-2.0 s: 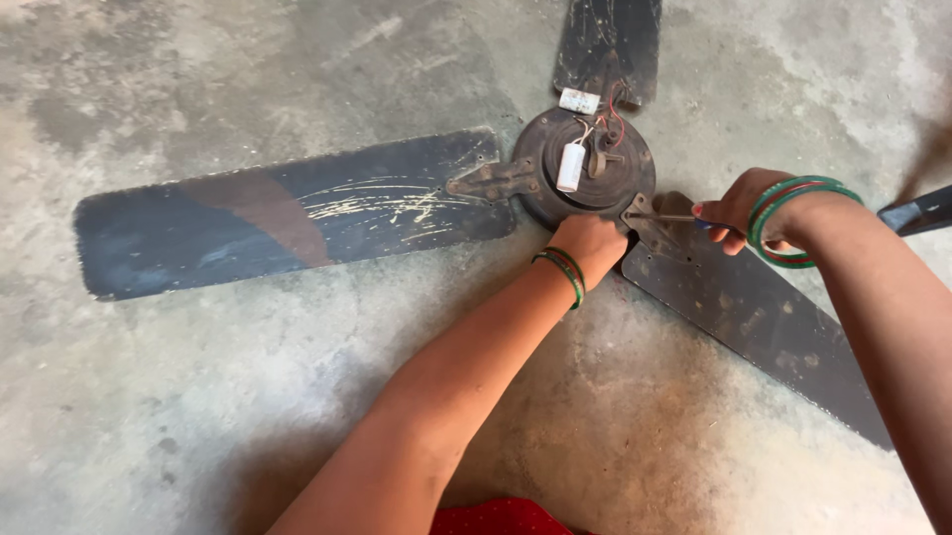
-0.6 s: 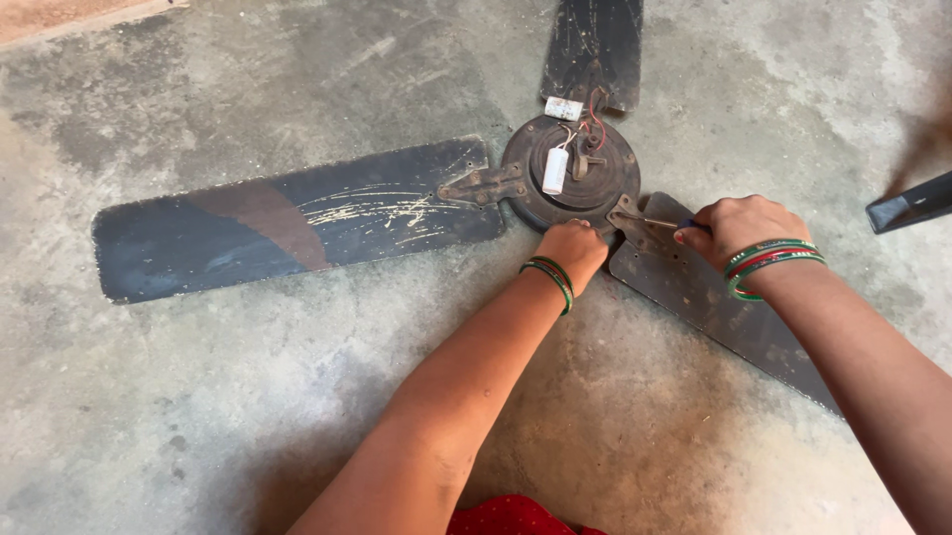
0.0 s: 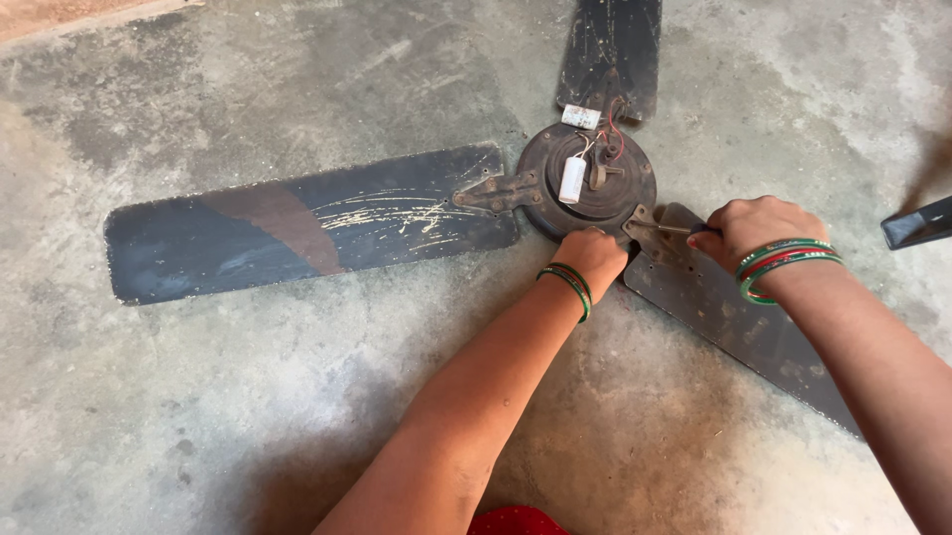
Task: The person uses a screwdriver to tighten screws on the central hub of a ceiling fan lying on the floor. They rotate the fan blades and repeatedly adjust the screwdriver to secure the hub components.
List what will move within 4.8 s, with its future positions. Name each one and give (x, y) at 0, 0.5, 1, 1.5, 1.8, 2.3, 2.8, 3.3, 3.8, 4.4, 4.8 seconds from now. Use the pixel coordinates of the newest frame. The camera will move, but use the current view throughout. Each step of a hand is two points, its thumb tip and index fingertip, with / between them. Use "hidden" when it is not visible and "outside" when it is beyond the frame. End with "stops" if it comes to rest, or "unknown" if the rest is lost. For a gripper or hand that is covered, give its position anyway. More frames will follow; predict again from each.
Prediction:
blue-handled screwdriver: (696, 232) (691, 227) (710, 226) (706, 232) (702, 229) (701, 232) (708, 238) (691, 225) (665, 220) (704, 206) (676, 209)
left hand: (602, 264)/(605, 268) (607, 265)/(606, 271) (600, 272)/(604, 247) (603, 270)/(608, 242) (604, 269)/(608, 241) (609, 270)/(610, 244) (601, 265)/(606, 238) (595, 274)/(613, 233) (594, 275)/(613, 233) (589, 283)/(610, 235) (585, 289)/(610, 233)
right hand: (693, 242)/(708, 238) (686, 236)/(703, 231) (704, 238)/(723, 231) (701, 242)/(719, 235) (697, 237)/(717, 236) (694, 228)/(732, 254) (698, 251)/(729, 256) (692, 220)/(719, 224) (695, 232)/(703, 237) (720, 182)/(738, 183) (688, 203)/(708, 217)

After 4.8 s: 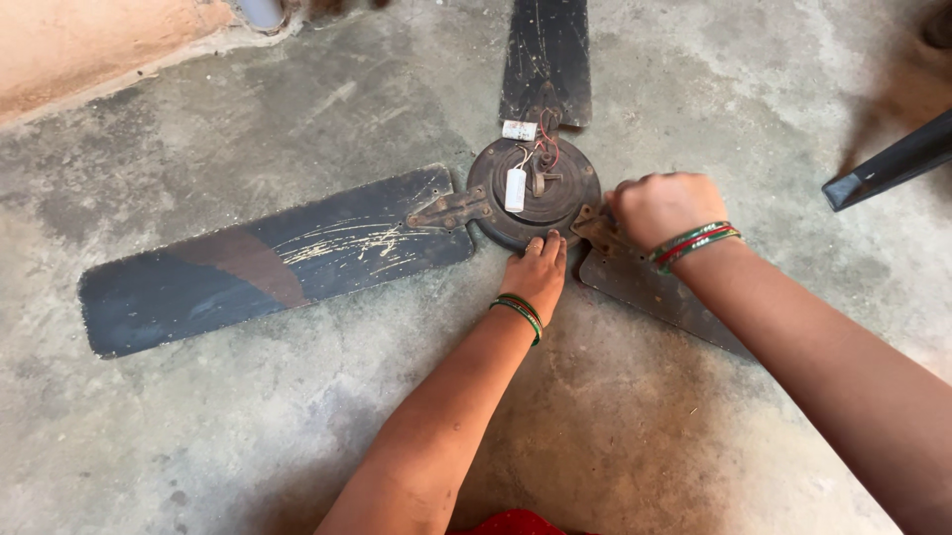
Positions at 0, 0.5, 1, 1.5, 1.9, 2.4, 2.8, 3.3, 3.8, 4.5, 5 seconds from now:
blue-handled screwdriver: (604, 208) (600, 198) (605, 185) (605, 184) (607, 185) (608, 185) (608, 183) (602, 191) (607, 185) stops
left hand: (544, 296)/(559, 239) (605, 228)/(598, 204) (608, 207)/(592, 187) (608, 205)/(594, 188) (609, 207)/(598, 188) (609, 209)/(597, 190) (612, 212)/(592, 190) (611, 217)/(600, 188) (616, 215)/(596, 187) (607, 214)/(590, 190) (613, 211)/(604, 191)
right hand: (612, 201)/(636, 212) (600, 207)/(614, 186) (605, 169)/(626, 166) (611, 164)/(625, 162) (612, 164)/(625, 164) (615, 170)/(623, 163) (616, 177)/(627, 154) (621, 188)/(611, 177) (617, 178)/(629, 172) (622, 176)/(626, 159) (630, 188)/(611, 169)

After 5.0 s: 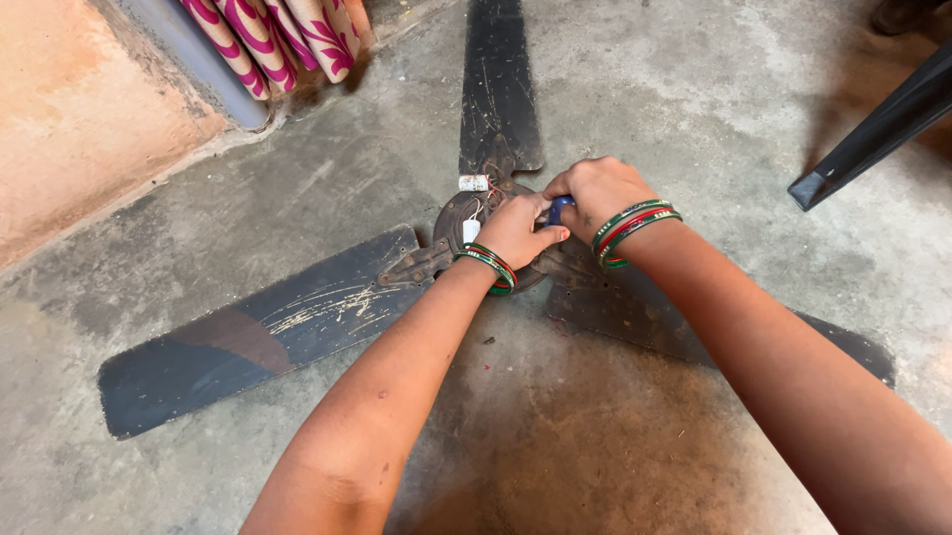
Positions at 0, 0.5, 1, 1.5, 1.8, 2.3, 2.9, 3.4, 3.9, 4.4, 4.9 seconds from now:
blue-handled screwdriver: (556, 211) (553, 218) (554, 208) (556, 209) (555, 211) (554, 212) (558, 210) (557, 210) (558, 212) (547, 215) (499, 254)
left hand: (565, 236)/(556, 218) (574, 236)/(551, 207) (562, 235)/(552, 214) (567, 234)/(554, 208) (564, 237)/(550, 210) (560, 237)/(554, 217) (563, 240)/(551, 206) (565, 237)/(546, 215) (562, 238)/(559, 219) (551, 240)/(540, 223) (514, 268)/(508, 253)
right hand: (566, 214)/(547, 199) (558, 198)/(566, 193) (556, 211)/(545, 186) (559, 206)/(559, 197) (557, 207)/(553, 194) (564, 209)/(550, 197) (555, 206)/(559, 192) (554, 204)/(561, 184) (571, 208)/(553, 203) (558, 198)/(554, 186) (572, 270)/(576, 252)

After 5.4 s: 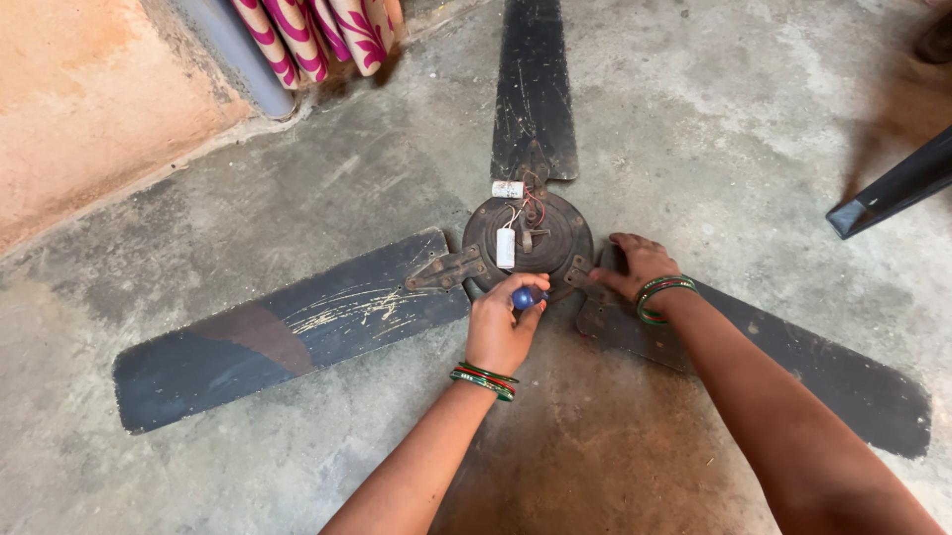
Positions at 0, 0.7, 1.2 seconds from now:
blue-handled screwdriver: (527, 297) (512, 307) (461, 323)
left hand: (541, 302)/(541, 284) (532, 317)/(525, 300) (483, 333)/(473, 321)
right hand: (597, 282)/(615, 236) (579, 276)/(580, 262) (546, 325)/(547, 321)

